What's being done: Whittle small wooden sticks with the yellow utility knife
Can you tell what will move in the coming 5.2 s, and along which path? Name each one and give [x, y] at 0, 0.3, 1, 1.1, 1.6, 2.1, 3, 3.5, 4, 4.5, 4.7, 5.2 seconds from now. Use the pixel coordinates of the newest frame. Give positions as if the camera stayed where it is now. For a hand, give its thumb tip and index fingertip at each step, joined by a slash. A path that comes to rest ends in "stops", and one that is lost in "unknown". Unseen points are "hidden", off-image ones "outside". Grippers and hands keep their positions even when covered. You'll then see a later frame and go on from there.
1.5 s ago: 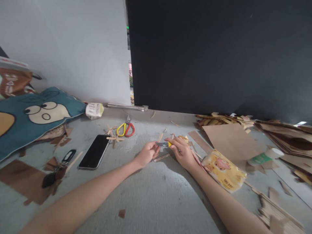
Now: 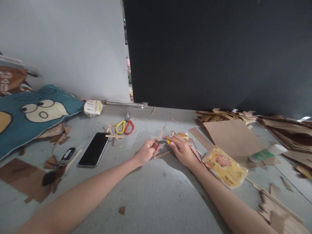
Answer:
small wooden stick: [160, 136] [160, 137] [160, 139] [160, 139] [159, 138] [159, 137] [159, 136] [159, 136] [160, 136] [159, 136] [160, 136] [151, 132]
left hand: [157, 152]/[156, 149] [158, 151]/[156, 151] [155, 154]/[155, 153] [156, 154]/[155, 154] [157, 154]/[155, 153] [158, 153]/[155, 152] [159, 150]/[155, 149] [159, 150]/[157, 150] [159, 151]/[156, 150] [161, 144]/[154, 150] [161, 145]/[154, 149] [151, 133]/[147, 142]
right hand: [170, 143]/[162, 140] [169, 143]/[162, 141] [169, 144]/[163, 144] [169, 144]/[162, 142] [168, 144]/[162, 137] [167, 144]/[162, 138] [167, 143]/[165, 142] [169, 142]/[165, 143] [168, 143]/[164, 144] [175, 140]/[170, 145] [175, 140]/[169, 145] [171, 142]/[167, 147]

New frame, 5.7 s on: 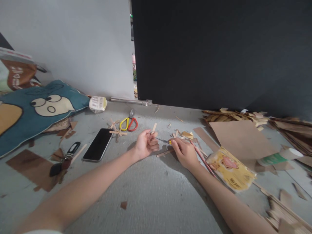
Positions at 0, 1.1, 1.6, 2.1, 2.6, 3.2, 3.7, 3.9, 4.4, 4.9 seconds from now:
small wooden stick: [154, 129] [161, 132] [161, 133] [161, 132] [162, 132] [161, 133] [159, 132] [162, 135] stops
left hand: [152, 130]/[149, 139] [161, 141]/[159, 138] [161, 139]/[157, 141] [161, 139]/[156, 142] [161, 143]/[157, 143] [157, 149]/[156, 146] [157, 149]/[154, 146] [158, 152]/[156, 149] stops
right hand: [172, 141]/[170, 147] [172, 140]/[166, 138] [171, 140]/[165, 136] stops

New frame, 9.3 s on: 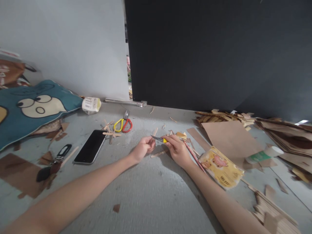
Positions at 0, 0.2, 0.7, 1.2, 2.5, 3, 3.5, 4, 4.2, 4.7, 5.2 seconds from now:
yellow utility knife: [164, 140] [164, 141] [165, 141] [163, 141] [164, 140] [168, 137] [173, 141] [171, 145] [172, 145] [173, 141] [162, 142]
small wooden stick: [155, 133] [155, 133] [156, 134] [155, 136] [150, 129] [152, 130] [163, 137] [164, 140] [162, 136] [152, 129] [150, 128]
left hand: [152, 150]/[151, 146] [152, 150]/[150, 147] [151, 151]/[150, 148] [152, 152]/[149, 149] [152, 142]/[149, 140] [156, 134]/[152, 141] [162, 142]/[160, 149] [163, 148]/[165, 149] [162, 143]/[160, 146] [152, 133]/[146, 141] [149, 131]/[143, 139]
right hand: [166, 142]/[159, 138] [166, 142]/[159, 139] [167, 142]/[159, 139] [165, 143]/[157, 139] [163, 142]/[161, 136] [170, 139]/[162, 136] [163, 143]/[166, 143] [166, 144]/[163, 145] [167, 143]/[164, 145] [166, 143]/[167, 136] [163, 146]/[158, 138]

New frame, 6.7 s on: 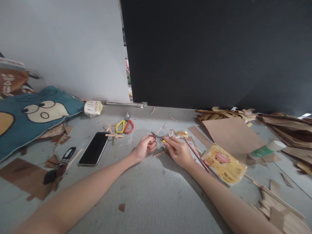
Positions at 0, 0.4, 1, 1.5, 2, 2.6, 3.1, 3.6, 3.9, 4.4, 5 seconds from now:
left hand: [156, 137]/[149, 144] [159, 139]/[154, 143] [159, 137]/[154, 144] [162, 141]/[156, 147] [159, 135]/[155, 139] [159, 135]/[158, 140] stops

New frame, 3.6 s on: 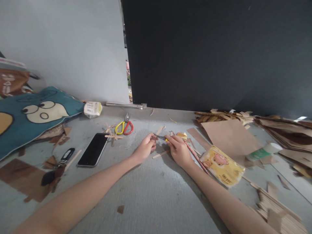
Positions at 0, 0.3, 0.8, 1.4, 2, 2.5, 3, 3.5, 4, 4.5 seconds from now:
left hand: [158, 136]/[156, 141] [158, 136]/[155, 142] [159, 136]/[155, 141] [159, 136]/[156, 143] [157, 136]/[156, 143] [158, 137]/[156, 144] [159, 138]/[156, 144] [159, 137]/[155, 143] [160, 134]/[153, 140] [156, 144]/[152, 140]

